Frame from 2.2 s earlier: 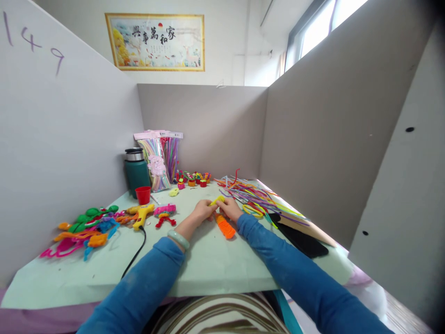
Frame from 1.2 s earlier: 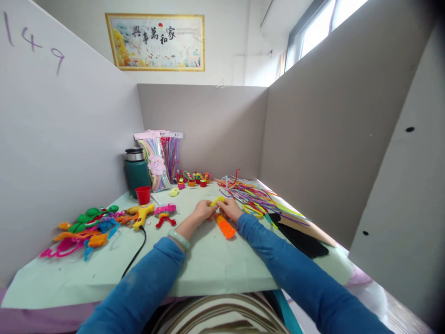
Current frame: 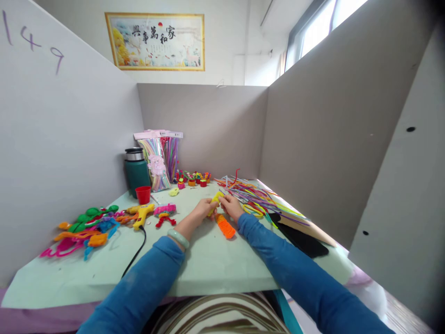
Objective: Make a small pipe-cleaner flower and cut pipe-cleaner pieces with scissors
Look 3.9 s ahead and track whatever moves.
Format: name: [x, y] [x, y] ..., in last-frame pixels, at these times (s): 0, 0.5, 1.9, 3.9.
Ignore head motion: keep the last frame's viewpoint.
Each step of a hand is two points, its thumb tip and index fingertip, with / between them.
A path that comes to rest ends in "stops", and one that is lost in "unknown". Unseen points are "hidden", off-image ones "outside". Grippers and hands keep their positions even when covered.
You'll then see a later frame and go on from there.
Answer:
yellow woven pipe-cleaner strip: [216, 201] [217, 202] [222, 196] [222, 195]

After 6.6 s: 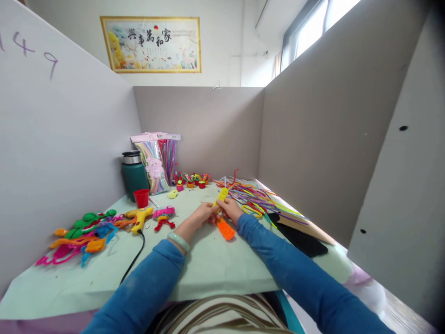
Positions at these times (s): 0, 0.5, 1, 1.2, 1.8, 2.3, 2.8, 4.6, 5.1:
yellow woven pipe-cleaner strip: [220, 199] [221, 198] [221, 194] [221, 195] [219, 197] [219, 198] [220, 196] [215, 213] [214, 217]

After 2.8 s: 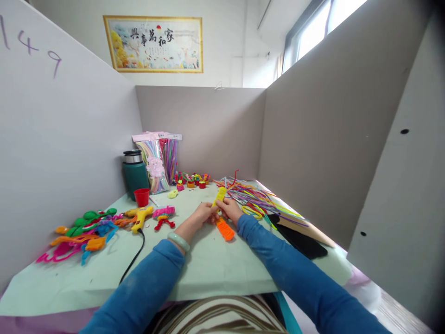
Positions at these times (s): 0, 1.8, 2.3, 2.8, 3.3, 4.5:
yellow woven pipe-cleaner strip: [220, 197] [215, 213] [214, 217] stops
left hand: [220, 207]/[218, 212] [225, 204]/[221, 210] [225, 204]/[219, 209] [220, 202]/[215, 208] [217, 199]/[212, 204] [217, 205]/[214, 207]

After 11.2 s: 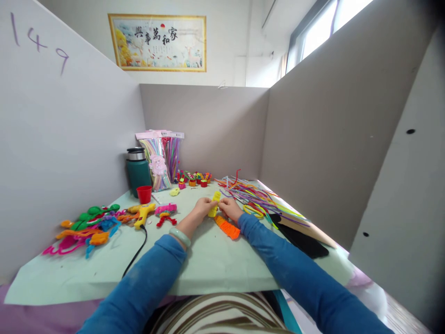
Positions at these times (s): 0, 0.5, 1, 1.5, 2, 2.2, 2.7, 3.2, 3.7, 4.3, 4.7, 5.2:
yellow woven pipe-cleaner strip: [215, 204] [215, 205] [218, 199] stops

